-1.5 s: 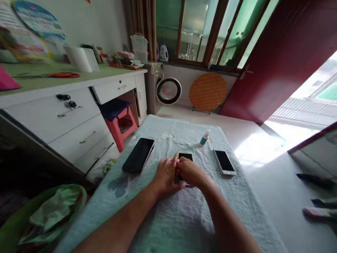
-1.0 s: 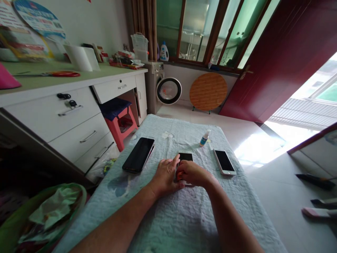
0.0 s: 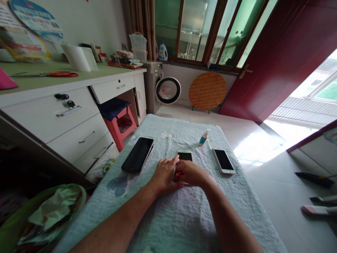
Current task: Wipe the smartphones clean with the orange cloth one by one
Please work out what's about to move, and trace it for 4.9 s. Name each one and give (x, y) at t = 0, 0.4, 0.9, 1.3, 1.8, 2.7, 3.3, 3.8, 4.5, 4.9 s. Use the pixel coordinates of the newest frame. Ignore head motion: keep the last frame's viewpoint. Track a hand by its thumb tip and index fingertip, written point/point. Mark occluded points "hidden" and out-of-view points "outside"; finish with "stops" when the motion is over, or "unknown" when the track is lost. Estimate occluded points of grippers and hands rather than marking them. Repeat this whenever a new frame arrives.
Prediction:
orange cloth: (179, 174) (178, 174) (177, 174) (176, 174) (180, 170) (185, 171) (190, 171) (182, 159) (186, 158) (186, 175)
right hand: (179, 177)/(179, 182) (178, 174)/(176, 178) (176, 173)/(173, 173) (177, 178)/(176, 181) (180, 172)/(177, 172) (183, 164)/(182, 167) (187, 168)/(185, 169) (183, 158)/(181, 161) (185, 157)/(184, 159) (180, 168)/(176, 170)

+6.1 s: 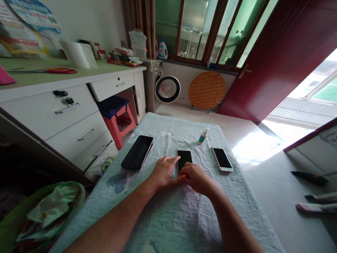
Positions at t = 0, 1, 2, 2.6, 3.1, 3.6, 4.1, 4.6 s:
orange cloth: (184, 178) (184, 178) (194, 164) (193, 178) (191, 159) (192, 158) (195, 176) (191, 152)
right hand: (183, 179)/(181, 182) (184, 178)/(183, 182) (193, 161)/(191, 162) (190, 179)/(187, 179) (189, 156)/(188, 157) (189, 156)/(189, 157) (194, 177)/(192, 178) (190, 151)/(189, 152)

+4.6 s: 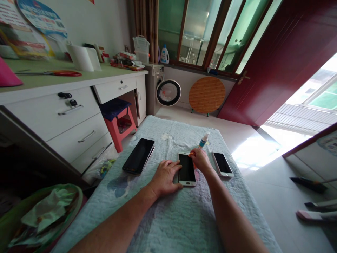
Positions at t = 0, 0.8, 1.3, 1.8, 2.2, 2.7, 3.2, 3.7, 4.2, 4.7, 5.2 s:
orange cloth: (192, 156) (180, 154) (189, 154) (180, 154) (179, 155) (188, 173) (189, 184) (187, 178) (188, 183) (188, 188) (190, 179)
left hand: (183, 188)/(183, 167) (183, 188)/(184, 167) (183, 188)/(183, 168) (183, 187)/(184, 168) (184, 188)/(184, 168) (182, 187)/(180, 160) (184, 186)/(182, 164) (183, 187)/(183, 163) (183, 187)/(181, 160) (183, 185)/(181, 161) (183, 187)/(183, 167)
right hand: (191, 155)/(190, 156) (181, 153)/(178, 155) (191, 153)/(188, 154) (181, 153)/(177, 155) (181, 155)/(176, 157) (182, 163)/(178, 166) (183, 177)/(182, 183) (182, 170)/(179, 172) (182, 174)/(180, 177) (183, 183)/(181, 185) (188, 175)/(185, 177)

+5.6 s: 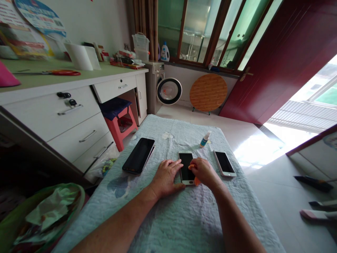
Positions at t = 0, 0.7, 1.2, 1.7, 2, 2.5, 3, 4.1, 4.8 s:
orange cloth: (195, 176) (185, 174) (184, 181) (189, 186) (184, 189) (189, 189) (194, 188) (190, 162) (188, 177)
left hand: (186, 188)/(185, 166) (182, 187)/(182, 165) (182, 184)/(183, 166) (183, 186)/(183, 166) (180, 182)/(182, 165) (183, 185)/(182, 166) stops
right hand: (192, 166)/(190, 168) (184, 170)/(181, 172) (182, 180)/(180, 182) (185, 179)/(184, 183) (178, 179)/(175, 182) (184, 182)/(182, 185) (192, 184)/(188, 186) (191, 160)/(189, 159) (188, 176)/(183, 178)

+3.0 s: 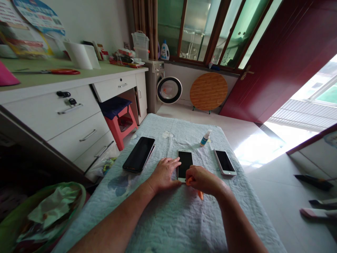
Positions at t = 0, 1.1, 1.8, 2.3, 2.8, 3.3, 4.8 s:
orange cloth: (194, 186) (190, 160) (188, 176) (188, 155) (182, 172) (191, 156) (202, 177)
right hand: (192, 182)/(188, 185) (191, 159)/(189, 158) (188, 175)/(183, 177) (189, 155)/(185, 157) (185, 176)/(181, 179) (192, 157)/(187, 158) (199, 166)/(195, 166)

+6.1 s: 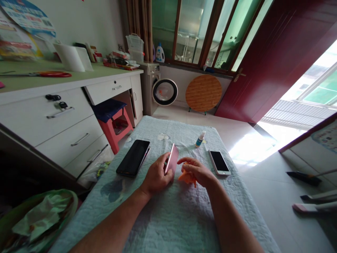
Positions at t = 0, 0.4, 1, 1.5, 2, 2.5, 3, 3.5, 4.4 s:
white and pink smartphone: (172, 162) (173, 164) (177, 174) (178, 176) (177, 174) stops
orange cloth: (187, 178) (185, 169) (180, 162) (177, 164) (173, 172) (182, 159) (172, 173) (179, 176) (173, 183)
left hand: (171, 171)/(173, 154) (170, 172)/(171, 155) (173, 180)/(171, 155) (179, 198)/(176, 157) (176, 198)/(174, 155) (173, 197)/(174, 156) (173, 194)/(173, 156) (174, 195)/(173, 157) (173, 194)/(176, 163)
right hand: (183, 167)/(178, 164) (186, 169)/(182, 159) (183, 165)/(178, 163) (177, 168)/(173, 170) (172, 176)/(169, 179) (182, 160)/(179, 163) (174, 176)/(169, 179) (179, 179)/(176, 182) (175, 189)/(172, 194)

